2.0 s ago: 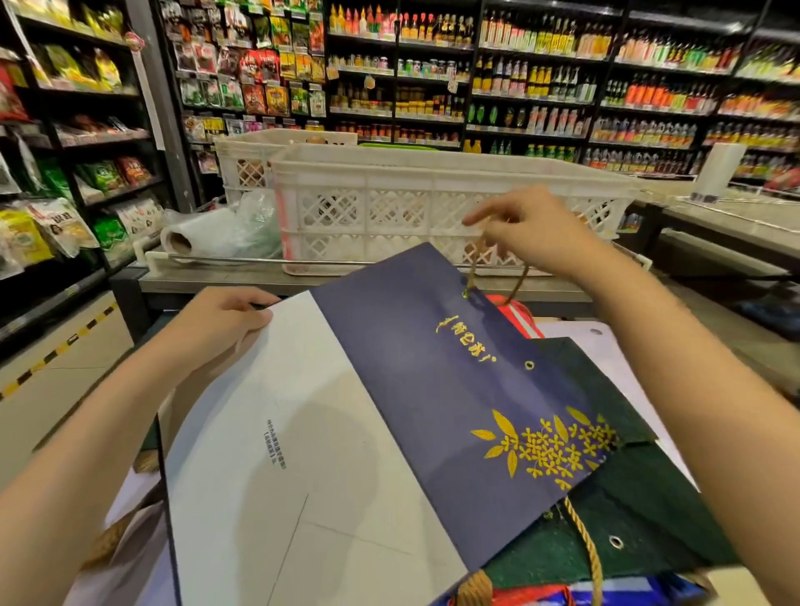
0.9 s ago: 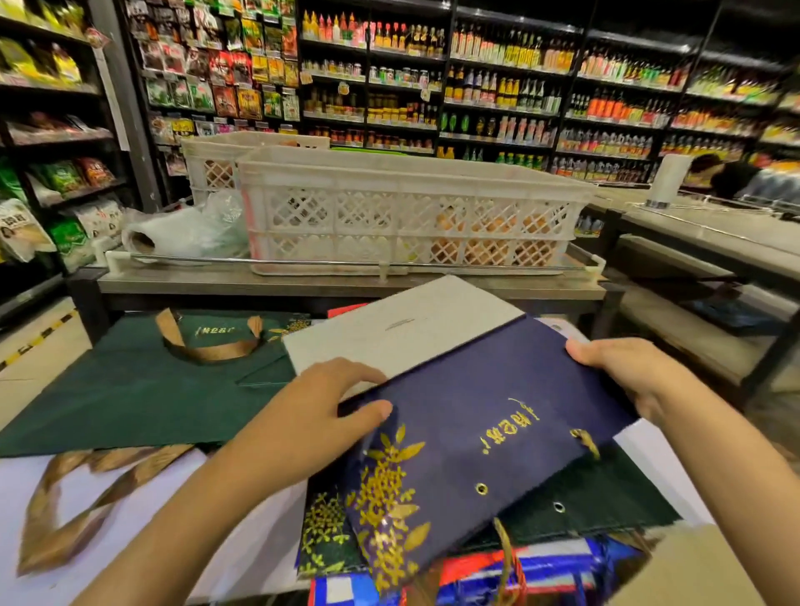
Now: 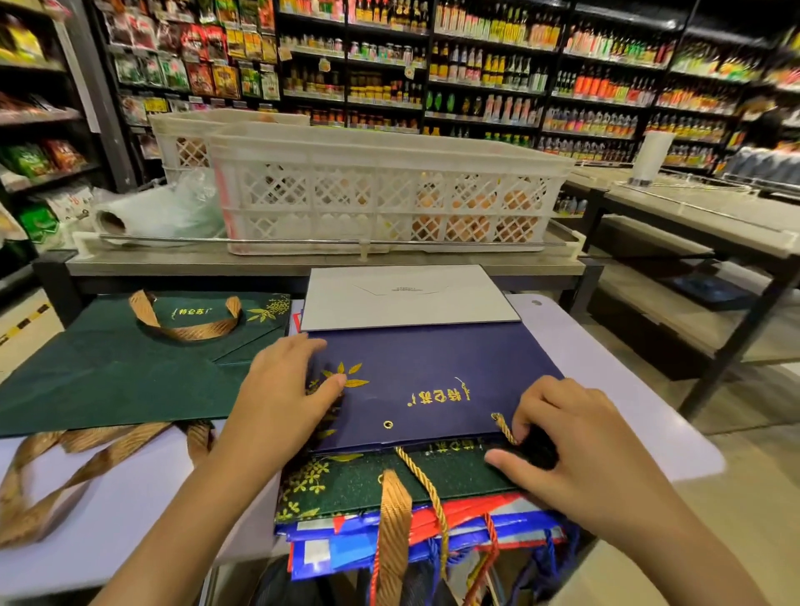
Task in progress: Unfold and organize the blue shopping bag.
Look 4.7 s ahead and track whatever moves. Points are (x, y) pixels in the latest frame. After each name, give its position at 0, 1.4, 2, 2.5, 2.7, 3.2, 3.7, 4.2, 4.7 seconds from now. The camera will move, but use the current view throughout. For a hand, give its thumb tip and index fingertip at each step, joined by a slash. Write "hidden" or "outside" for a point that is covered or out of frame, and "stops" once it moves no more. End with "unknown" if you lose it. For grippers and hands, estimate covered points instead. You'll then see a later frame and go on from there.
navy blue paper bag with gold rope handles: (419, 356) (437, 344) (424, 344) (447, 361) (437, 363) (420, 345) (435, 338) (422, 335) (413, 344)
left hand: (350, 371)/(328, 346) (422, 353)/(412, 370) (440, 376)/(429, 398) (437, 318)/(441, 355) (442, 322)/(443, 358) (378, 347)/(396, 380) (411, 364)/(407, 362) (404, 383)/(406, 366) (381, 430)/(389, 398)
right hand: (489, 449)/(521, 451) (500, 352)/(497, 373) (543, 305)/(516, 330) (451, 340)/(431, 278) (451, 315)/(426, 302) (475, 323)/(440, 349) (441, 356)/(412, 370) (450, 342)/(423, 344) (430, 352)/(428, 359)

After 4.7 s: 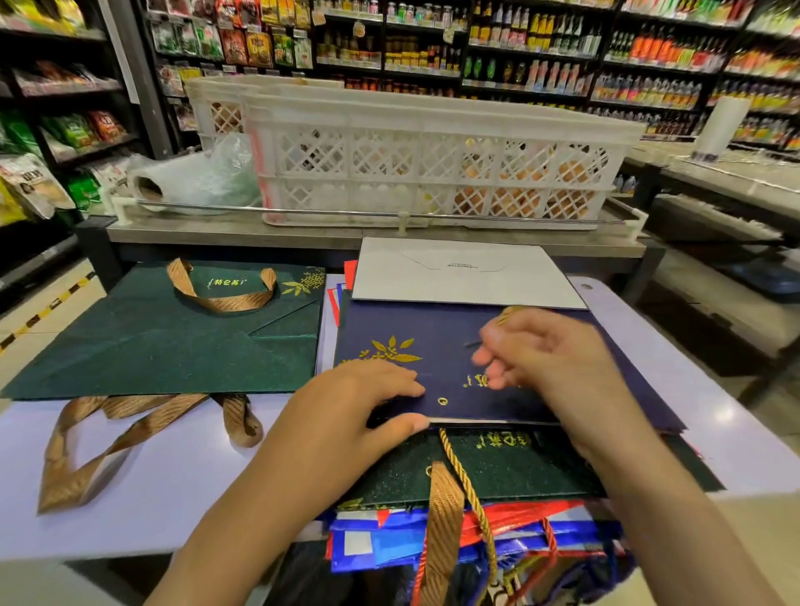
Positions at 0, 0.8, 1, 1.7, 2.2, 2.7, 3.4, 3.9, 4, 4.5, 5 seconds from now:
navy blue paper bag with gold rope handles: (465, 325) (481, 324) (477, 324) (477, 321) (475, 322) (475, 322) (479, 318) (479, 320) (479, 320) (484, 315) (492, 304)
left hand: (431, 419)/(434, 382) (426, 393)/(425, 382) (426, 388)/(424, 379) (426, 369)/(422, 368) (442, 385)/(416, 384) (420, 373)/(410, 397) (400, 371)/(408, 364) (402, 376)/(410, 369) (402, 377)/(410, 368) (401, 374)/(409, 362) (403, 322)/(412, 317)
right hand: (483, 335)/(481, 342) (453, 367)/(448, 379) (451, 370)/(436, 371) (453, 382)/(431, 365) (451, 371)/(430, 361) (445, 382)/(427, 368) (455, 371)/(434, 376) (457, 360)/(453, 377) (459, 357)/(454, 373) (475, 350)/(471, 368) (572, 373)/(531, 413)

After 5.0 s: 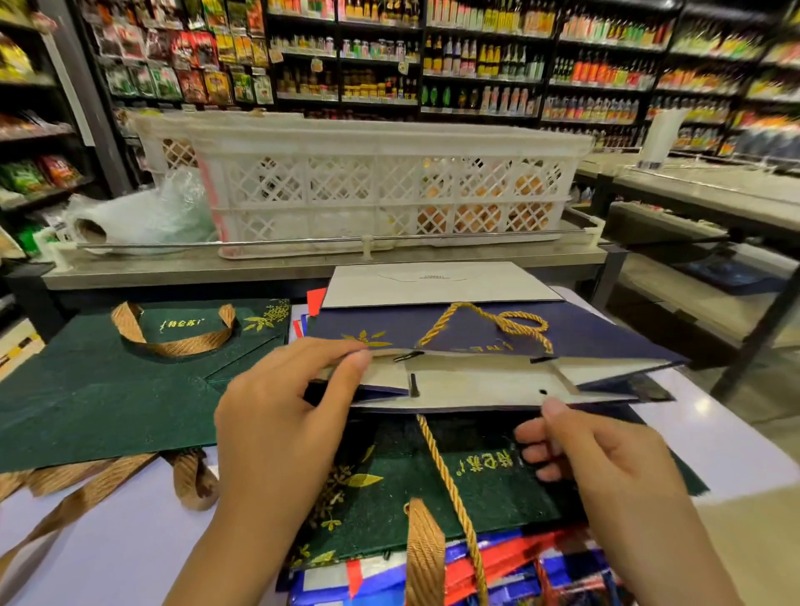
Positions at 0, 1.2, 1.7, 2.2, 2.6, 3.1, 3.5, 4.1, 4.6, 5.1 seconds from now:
navy blue paper bag with gold rope handles: (456, 325) (386, 275) (441, 356) (447, 359) (448, 371) (440, 365) (435, 364) (449, 362) (433, 360) (434, 360)
left hand: (361, 353)/(373, 347) (179, 220)/(246, 235) (312, 419)/(311, 375) (478, 456)/(475, 443) (577, 515)/(532, 505) (543, 479)/(523, 497) (499, 427)/(492, 443) (436, 436)/(445, 431) (344, 423)/(395, 407) (412, 437)/(411, 433)
right hand: (547, 391)/(509, 439) (514, 325)/(451, 259) (528, 463)/(477, 420) (558, 462)/(579, 497) (535, 419)/(511, 421) (539, 422)/(524, 437) (519, 413)/(504, 449) (431, 430)/(413, 420) (522, 375)/(509, 348) (413, 436)/(398, 437)

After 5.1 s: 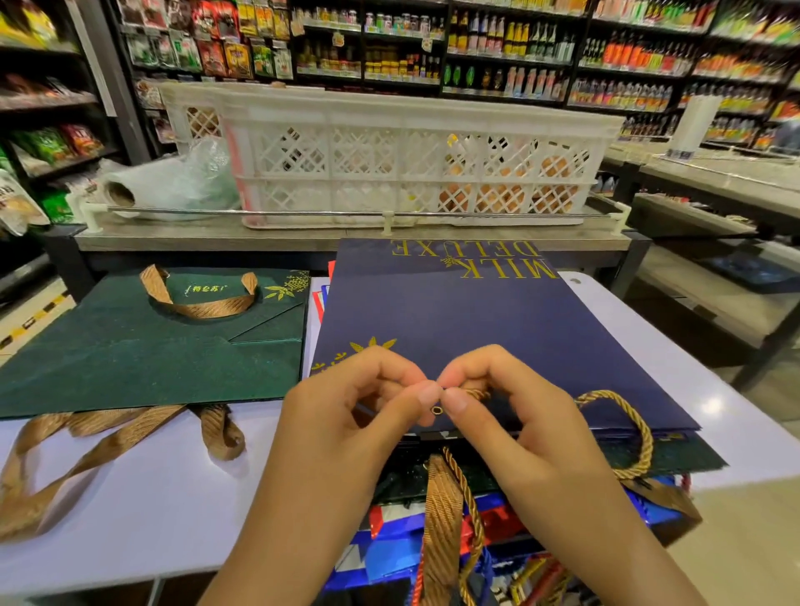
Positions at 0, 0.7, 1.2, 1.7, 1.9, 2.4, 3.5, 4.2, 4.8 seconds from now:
navy blue paper bag with gold rope handles: (465, 320) (459, 310) (465, 305) (462, 306) (458, 300) (453, 301) (455, 299) (459, 302) (463, 300)
left hand: (442, 389)/(439, 390) (430, 392)/(413, 373) (431, 375)/(407, 365) (409, 365)/(387, 360) (407, 366)/(381, 377) (393, 359)/(386, 381) (365, 350)/(369, 336) (365, 356)/(360, 321) (332, 316)/(334, 305)
right hand: (441, 392)/(426, 392) (458, 352)/(444, 357) (451, 359)/(435, 363) (440, 372)/(421, 357) (438, 351)/(421, 350) (413, 363)/(400, 361) (414, 357)/(397, 356) (444, 341)/(440, 372) (441, 349)/(439, 383)

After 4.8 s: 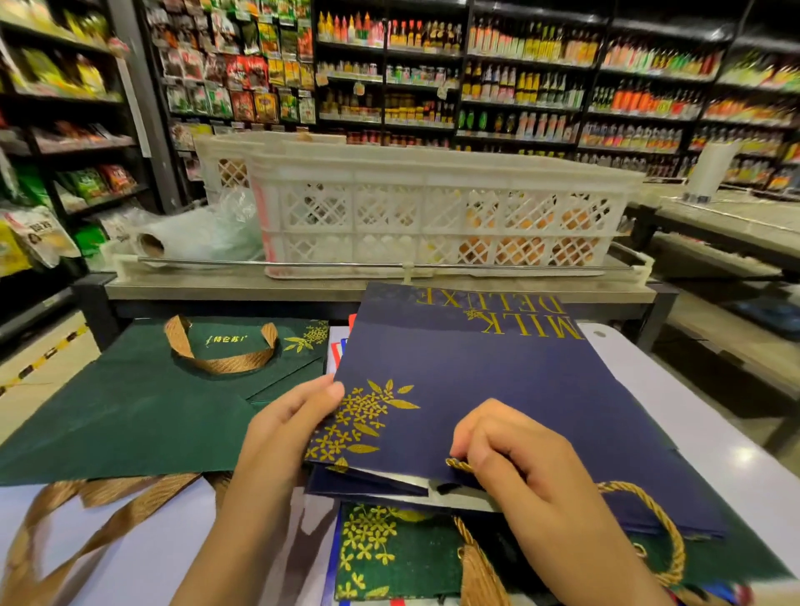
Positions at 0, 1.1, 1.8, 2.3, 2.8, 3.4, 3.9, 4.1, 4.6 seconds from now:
navy blue paper bag with gold rope handles: (494, 381) hidden (512, 296) (265, 390) (165, 430) (186, 432) (197, 429) (192, 429) (175, 425)
left hand: (356, 392)/(356, 373) (361, 369)/(369, 348) (324, 391)/(346, 379) (115, 399)/(118, 389) (29, 436)/(44, 432) (59, 424)/(60, 407) (125, 410)/(108, 374) (118, 423)/(110, 376) (190, 410)/(191, 380)

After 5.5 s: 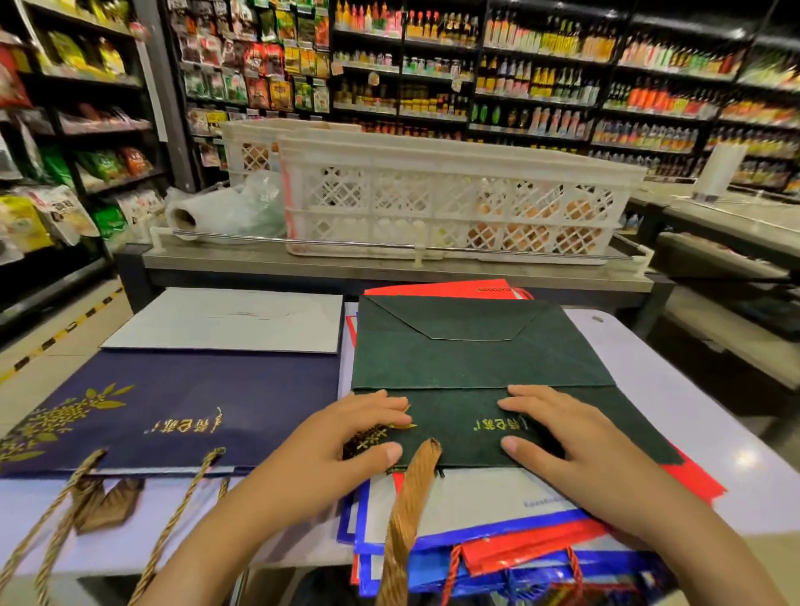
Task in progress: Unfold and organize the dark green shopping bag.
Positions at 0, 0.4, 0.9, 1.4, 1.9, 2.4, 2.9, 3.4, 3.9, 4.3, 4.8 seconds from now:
dark green paper bag with ribbon handles: (481, 372) (473, 350) (479, 342) (483, 351) (485, 355) (484, 352) (482, 351) (470, 354) (463, 351) (461, 350) (440, 346)
left hand: (400, 446)/(420, 416) (399, 400)/(418, 379) (427, 402)/(446, 381) (432, 380)/(427, 387) (425, 373)/(426, 387) (415, 358)/(413, 384) (437, 371)/(433, 393) (354, 308)/(365, 330) (368, 319)/(390, 325) (416, 329)/(407, 297) (514, 403)/(511, 382)
right hand: (499, 439)/(486, 396) (482, 399)/(478, 367) (490, 386)/(479, 357) (406, 394)/(432, 411) (450, 369)/(452, 405) (448, 388)/(436, 395) (445, 372)/(441, 396) (525, 388)/(524, 424) (584, 341)/(559, 347) (549, 343)/(541, 343) (530, 355)/(534, 352)

